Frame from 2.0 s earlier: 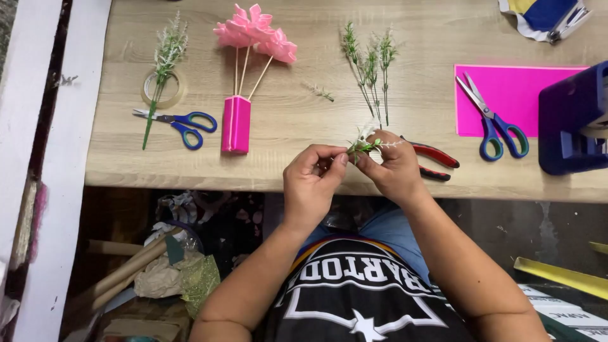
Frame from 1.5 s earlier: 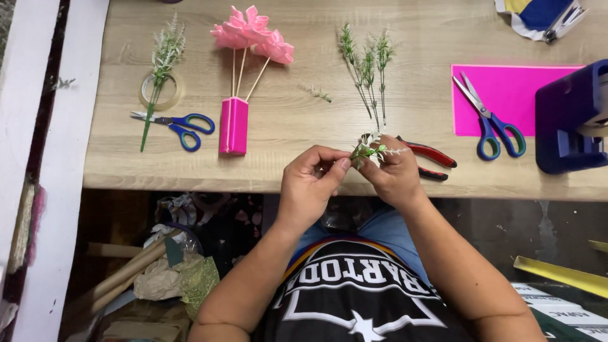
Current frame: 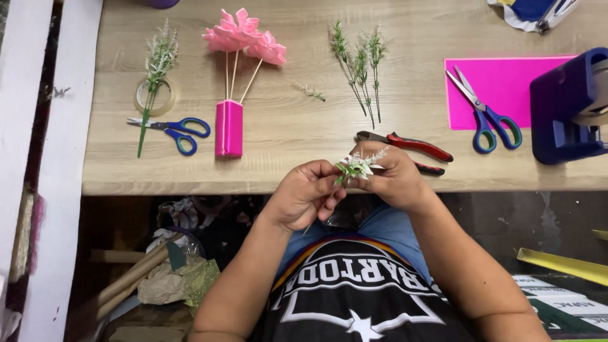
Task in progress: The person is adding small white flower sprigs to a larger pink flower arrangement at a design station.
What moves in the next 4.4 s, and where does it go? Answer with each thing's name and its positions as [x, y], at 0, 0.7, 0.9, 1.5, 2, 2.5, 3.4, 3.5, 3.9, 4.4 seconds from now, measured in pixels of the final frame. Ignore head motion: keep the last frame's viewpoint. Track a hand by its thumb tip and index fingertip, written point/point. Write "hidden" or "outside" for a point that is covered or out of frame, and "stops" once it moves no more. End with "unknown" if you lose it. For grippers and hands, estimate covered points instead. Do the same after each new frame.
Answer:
white flower sprigs on a wooden skewer: [350, 170] [356, 165] [357, 164] [354, 158] [355, 159] [357, 172] [359, 160] [356, 162] [351, 162] [358, 162]
left hand: [339, 180]/[337, 179] [345, 181]/[339, 165] [346, 178]/[340, 170] [343, 172]/[342, 167] [344, 173]/[346, 175] [344, 185]/[341, 193] [344, 177]/[343, 173] [343, 176]/[340, 172] [341, 177]/[338, 172] [346, 178]/[347, 174]
right hand: [344, 182]/[351, 178] [350, 172]/[358, 169] [352, 173]/[360, 170] [350, 170]/[362, 166] [354, 171]/[365, 167] [352, 185]/[360, 180] [346, 173]/[350, 173] [344, 177]/[347, 171] [342, 176]/[347, 173] [344, 184]/[349, 176]

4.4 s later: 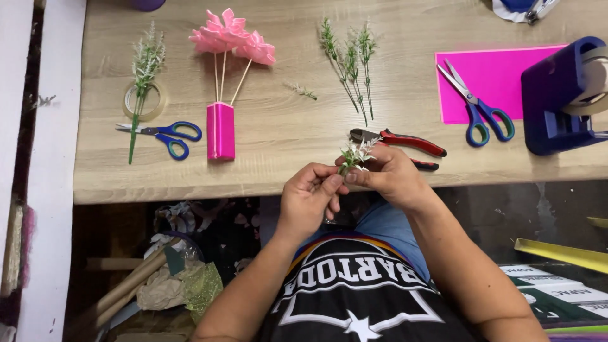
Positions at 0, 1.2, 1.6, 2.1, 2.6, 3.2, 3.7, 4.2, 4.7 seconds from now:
white flower sprigs on a wooden skewer: [350, 161] [346, 161] [320, 154] [290, 141] [288, 138] [303, 134] [313, 136] [316, 136] [321, 141]
small white flower sprig: [302, 91] [302, 91] [302, 91] [302, 91] [292, 88] [334, 125] [322, 132] [326, 127] [333, 134]
left hand: [339, 177]/[340, 172] [337, 176]/[330, 173] [317, 169]/[312, 159] [288, 153]/[291, 153] [285, 150]/[290, 150] [301, 144]/[307, 142] [306, 145]/[307, 143] [311, 147]/[309, 144] [315, 154]/[313, 150]
right hand: [336, 183]/[341, 175] [326, 184]/[333, 177] [329, 170]/[330, 162] [308, 98]/[315, 96] [307, 95]/[313, 93] [339, 133]/[340, 128] [331, 147]/[331, 142] [324, 146]/[326, 143] [317, 155]/[326, 149]

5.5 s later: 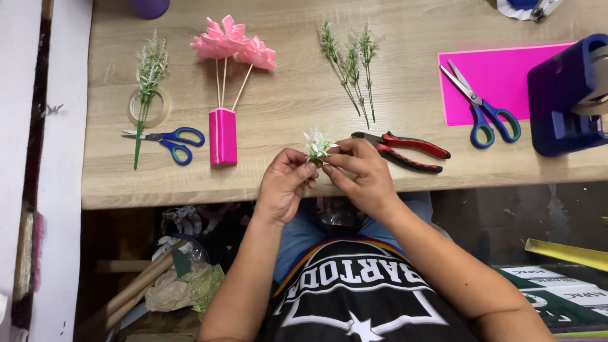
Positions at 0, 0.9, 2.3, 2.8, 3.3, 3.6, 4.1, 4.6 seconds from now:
white flower sprigs on a wooden skewer: [317, 152] [321, 159] [325, 153] [325, 152] [322, 149] [336, 149] [333, 147] [330, 147]
left hand: [313, 165]/[305, 159] [313, 172]/[309, 165] [317, 167]/[312, 162] [318, 164]/[312, 156] [319, 161]/[313, 156] [332, 161]/[325, 156] stops
right hand: [326, 166]/[325, 159] [493, 127]/[490, 118] [603, 154]/[603, 155] unknown

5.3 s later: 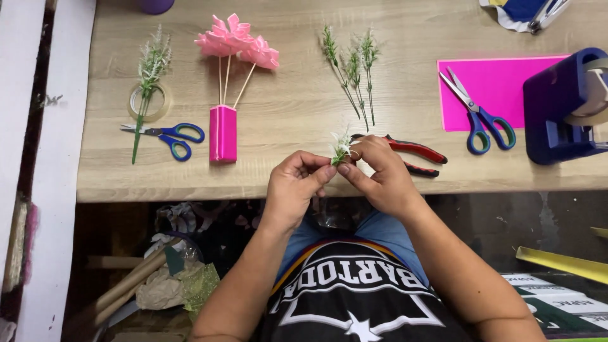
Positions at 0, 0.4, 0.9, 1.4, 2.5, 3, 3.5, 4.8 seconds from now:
white flower sprigs on a wooden skewer: [340, 154] [342, 154] [345, 158] [346, 156] [354, 177] [354, 175] [355, 172] [361, 175]
left hand: [335, 167]/[327, 159] [334, 170]/[328, 161] [337, 174]/[332, 164] [337, 172]/[332, 162] [338, 189]/[335, 181] [340, 186]/[337, 175] [342, 182]/[340, 175] [341, 179]/[339, 175]
right hand: [340, 165]/[350, 167] [340, 167]/[353, 168] [341, 169]/[357, 172] [340, 168]/[356, 172] [348, 189]/[337, 172] [348, 186]/[347, 173] [347, 185]/[354, 177] [353, 184]/[361, 184]

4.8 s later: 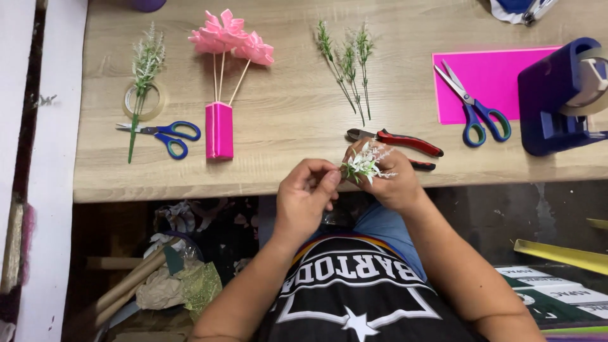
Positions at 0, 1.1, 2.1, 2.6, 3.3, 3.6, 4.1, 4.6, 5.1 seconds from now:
white flower sprigs on a wooden skewer: [357, 168] [343, 160] [344, 161] [344, 159] [343, 161] [341, 158] [348, 156] [349, 159] [342, 163]
left hand: [337, 173]/[335, 169] [333, 175]/[331, 166] [337, 170]/[336, 170] [341, 173]/[337, 170] [336, 174]/[336, 175] [335, 173]/[335, 170] [333, 172]/[334, 175] [330, 171]/[335, 180] [329, 171]/[332, 184]
right hand: [348, 177]/[356, 177] [338, 172]/[345, 170] [344, 173]/[352, 168] [346, 171]/[348, 159] [343, 176]/[351, 154] [341, 174]/[350, 153] [340, 172]/[349, 152] [342, 173]/[353, 153] [338, 178]/[348, 157]

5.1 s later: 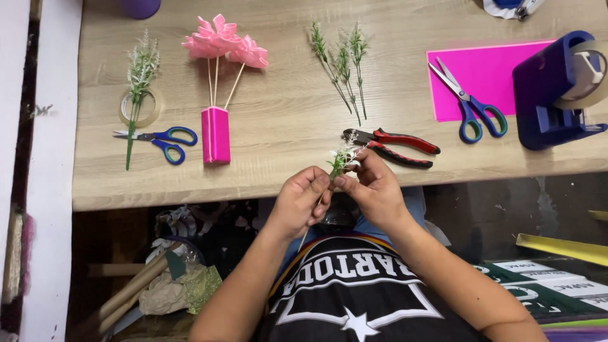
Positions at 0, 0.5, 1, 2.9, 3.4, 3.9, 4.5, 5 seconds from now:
white flower sprigs on a wooden skewer: [338, 164] [347, 158] [351, 162] [309, 143] [305, 140] [306, 137] [333, 146] [340, 145]
left hand: [325, 173]/[328, 186] [333, 178]/[337, 191] [336, 183]/[343, 202] [301, 162]/[299, 149] [298, 161]/[297, 145] [299, 163]/[298, 143] [323, 167]/[324, 147] [329, 163]/[330, 149]
right hand: [334, 180]/[344, 158] [344, 172]/[353, 150] [345, 181]/[346, 148] unknown

